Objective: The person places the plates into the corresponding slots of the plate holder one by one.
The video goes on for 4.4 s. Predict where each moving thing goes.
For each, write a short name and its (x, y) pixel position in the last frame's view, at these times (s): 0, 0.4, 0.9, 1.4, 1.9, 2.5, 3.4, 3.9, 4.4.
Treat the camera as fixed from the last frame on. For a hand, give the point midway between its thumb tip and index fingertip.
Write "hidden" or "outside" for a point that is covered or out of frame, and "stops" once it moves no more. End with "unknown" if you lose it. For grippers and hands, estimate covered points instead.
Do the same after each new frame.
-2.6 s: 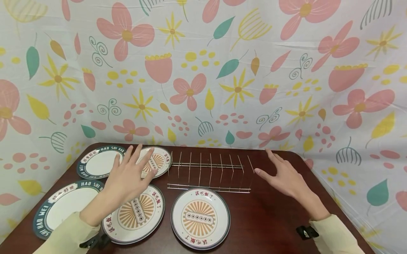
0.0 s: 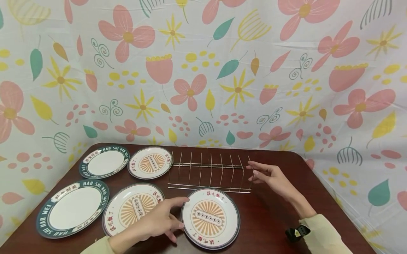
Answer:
white plate with orange sunburst: (211, 219) (212, 219) (212, 220) (212, 219) (200, 203) (170, 164) (159, 152) (163, 153) (168, 153)
left hand: (193, 213) (194, 206) (196, 207) (201, 200) (190, 189) (158, 160) (151, 150) (157, 151) (165, 152)

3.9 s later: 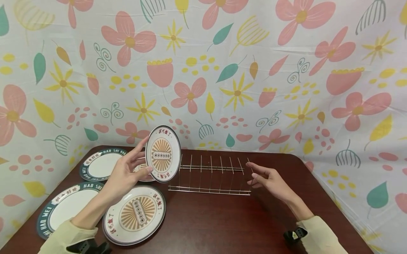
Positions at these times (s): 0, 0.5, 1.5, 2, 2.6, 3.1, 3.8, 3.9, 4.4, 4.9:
white plate with orange sunburst: (163, 155) (168, 155) (174, 162) stops
left hand: (157, 152) (165, 154) (176, 158) (179, 157) (180, 156) (179, 156) (172, 158) (167, 161) (142, 189) (143, 196)

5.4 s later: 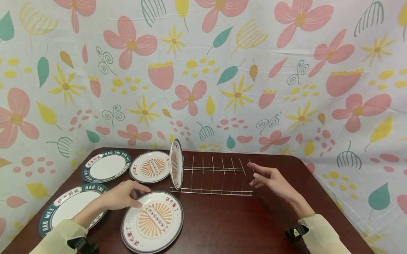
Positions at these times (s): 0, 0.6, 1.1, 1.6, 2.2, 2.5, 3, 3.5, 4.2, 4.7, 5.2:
white plate with orange sunburst: (153, 222) (171, 229) (182, 231) (190, 230) (193, 231) (193, 231) (195, 230) (195, 230) (195, 226) (193, 221) (190, 211)
left hand: (153, 200) (161, 211) (169, 215) (174, 215) (180, 215) (181, 215) (183, 210) (182, 209) (185, 205) (185, 201) (183, 194)

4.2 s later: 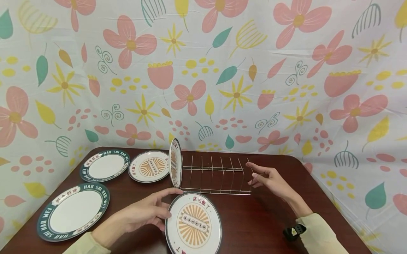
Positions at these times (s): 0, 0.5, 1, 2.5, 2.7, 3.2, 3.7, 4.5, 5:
white plate with orange sunburst: (194, 225) (193, 220) (189, 210) (171, 172) (170, 170) (179, 167) (186, 168) stops
left hand: (185, 204) (184, 200) (182, 194) (164, 165) (165, 164) (177, 164) (190, 166) (190, 165) (192, 163)

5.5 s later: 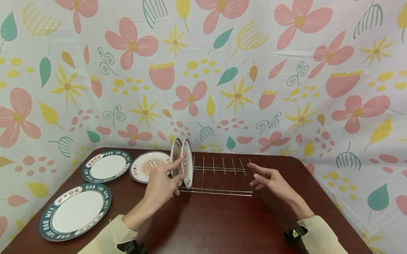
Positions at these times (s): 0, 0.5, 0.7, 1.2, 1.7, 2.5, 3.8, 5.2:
white plate with teal rim: (76, 211) (76, 211) (76, 211) (76, 211) (77, 211) (91, 216) (140, 225) (176, 223)
left hand: (192, 166) (186, 171) (170, 170) (114, 178) (84, 190) (85, 197) (128, 208) (167, 208)

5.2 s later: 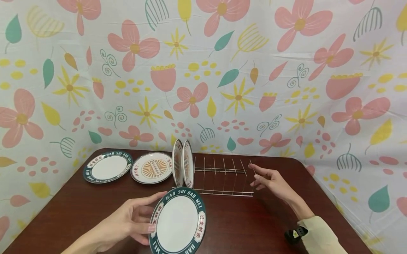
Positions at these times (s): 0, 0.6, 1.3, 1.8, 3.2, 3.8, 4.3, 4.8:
white plate with teal rim: (177, 223) (186, 210) (186, 191) (189, 182) (197, 176) (198, 172) (198, 168) (198, 166)
left hand: (168, 208) (176, 200) (180, 187) (186, 180) (204, 171) (205, 167) stops

